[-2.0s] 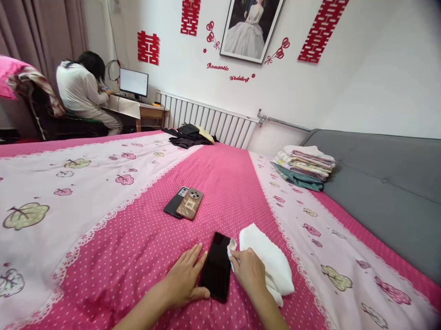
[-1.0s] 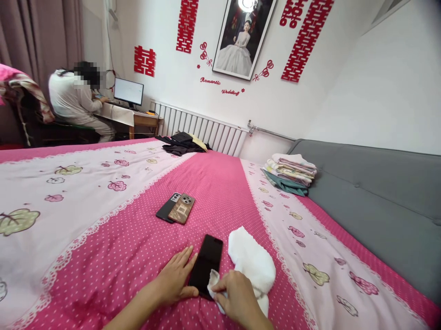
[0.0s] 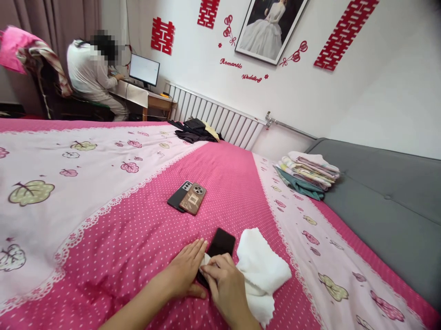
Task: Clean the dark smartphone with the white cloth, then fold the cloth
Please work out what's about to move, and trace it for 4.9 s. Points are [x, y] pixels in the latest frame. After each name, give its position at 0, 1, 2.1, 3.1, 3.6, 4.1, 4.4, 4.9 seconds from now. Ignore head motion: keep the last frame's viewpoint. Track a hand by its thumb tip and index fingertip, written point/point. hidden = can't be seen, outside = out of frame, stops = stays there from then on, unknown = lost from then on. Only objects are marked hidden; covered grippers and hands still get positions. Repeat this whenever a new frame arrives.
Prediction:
white cloth: [260, 271] [265, 263] [267, 265] [263, 271] [261, 271] [264, 265] [267, 265] [270, 268]
left hand: [204, 301]/[208, 248] [216, 300]/[213, 248] [213, 289]/[210, 244] [200, 279]/[208, 246] [201, 292]/[208, 242] [217, 292]/[211, 246] stops
right hand: [208, 270]/[199, 275] [226, 236]/[222, 235] [234, 273]/[227, 264] [212, 293]/[202, 291] [203, 264]/[198, 268] [216, 242]/[209, 239] [226, 234]/[220, 230] [237, 239]/[232, 238]

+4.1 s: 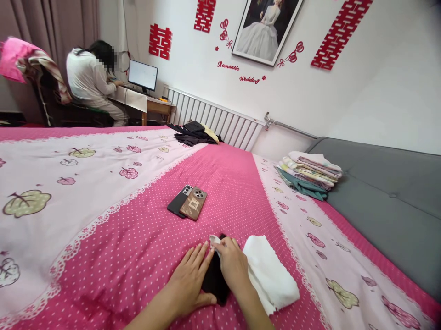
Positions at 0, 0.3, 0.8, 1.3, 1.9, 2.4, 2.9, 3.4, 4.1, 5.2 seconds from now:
white cloth: [269, 272] [272, 271] [275, 275] [276, 276] [276, 280] [272, 284] [265, 284] [270, 279] [276, 280] [277, 285]
left hand: [220, 303]/[213, 252] [220, 308]/[216, 254] [219, 306]/[216, 253] [220, 302]/[215, 252] [217, 299]/[214, 250] [214, 294]/[211, 250] [196, 296]/[207, 246] [210, 305]/[208, 249] [214, 306]/[212, 252] [210, 297]/[212, 250]
right hand: [219, 248]/[211, 245] [228, 240]/[222, 235] [240, 244]/[235, 243] [241, 256]/[237, 256] [236, 289]/[228, 278] [221, 303]/[213, 302] [200, 282]/[196, 279] [217, 256]/[208, 249] [239, 247]/[233, 240] [234, 303]/[223, 291]

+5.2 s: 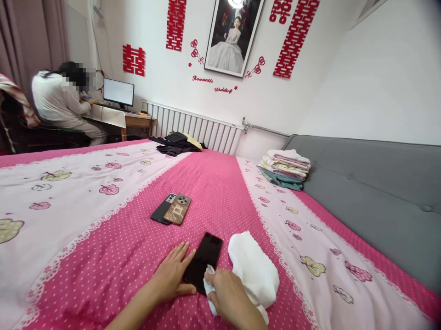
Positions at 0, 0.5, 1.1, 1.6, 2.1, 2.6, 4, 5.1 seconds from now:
right hand: [216, 293]/[207, 286] [204, 291]/[197, 295] [192, 277]/[187, 275] [193, 272]/[188, 277] [201, 247]/[197, 247] [213, 239]/[211, 238] [217, 296]/[210, 283] [200, 248]/[194, 248]

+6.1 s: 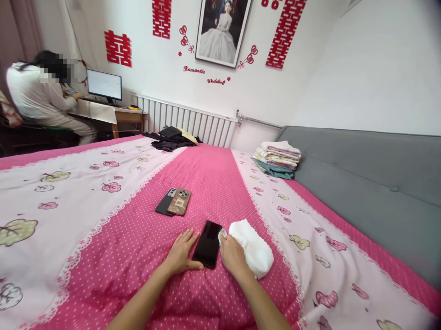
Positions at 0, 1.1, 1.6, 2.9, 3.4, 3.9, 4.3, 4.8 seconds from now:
white cloth: [251, 247] [245, 254] [245, 247] [250, 243] [248, 235] [310, 229] [248, 223] [243, 257]
right hand: [223, 241]/[219, 237] [199, 261]/[197, 262] [200, 239]/[197, 239] [217, 228]/[217, 220] [254, 231]/[252, 233] [290, 204]/[293, 207] [252, 213]/[255, 219] [210, 256]/[209, 246]

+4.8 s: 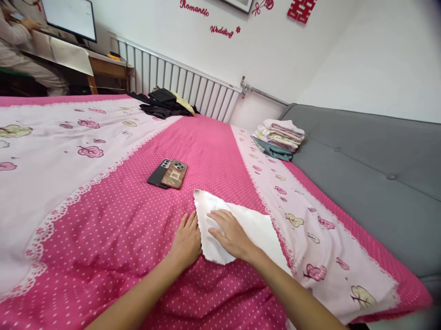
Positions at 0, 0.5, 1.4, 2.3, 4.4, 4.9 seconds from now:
dark smartphone: [211, 231] [211, 231] [211, 231] hidden [236, 216] [231, 219]
white cloth: [243, 235] [241, 226] [239, 220] [238, 231] [241, 211] [241, 210]
left hand: [204, 239]/[206, 221] [214, 244]/[204, 225] [215, 246]/[203, 220] [196, 234]/[200, 221] [217, 230]/[208, 208] [220, 235]/[204, 216]
right hand: [207, 233]/[206, 222] [201, 214]/[206, 201] [200, 207]/[207, 195] [201, 224]/[201, 210] [235, 199]/[232, 205] [237, 200]/[233, 204]

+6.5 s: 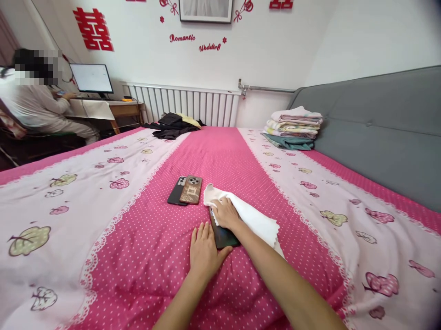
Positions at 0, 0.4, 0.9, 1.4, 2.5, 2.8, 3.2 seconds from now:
white cloth: [248, 216] [259, 217] [277, 232] [271, 241] [276, 232] [277, 236] [274, 250]
right hand: [213, 206]/[212, 202] [227, 197]/[229, 198] [239, 220]/[233, 216] [228, 240]/[223, 234] [229, 202]/[230, 201] [228, 216]/[229, 213] [228, 241]/[227, 235]

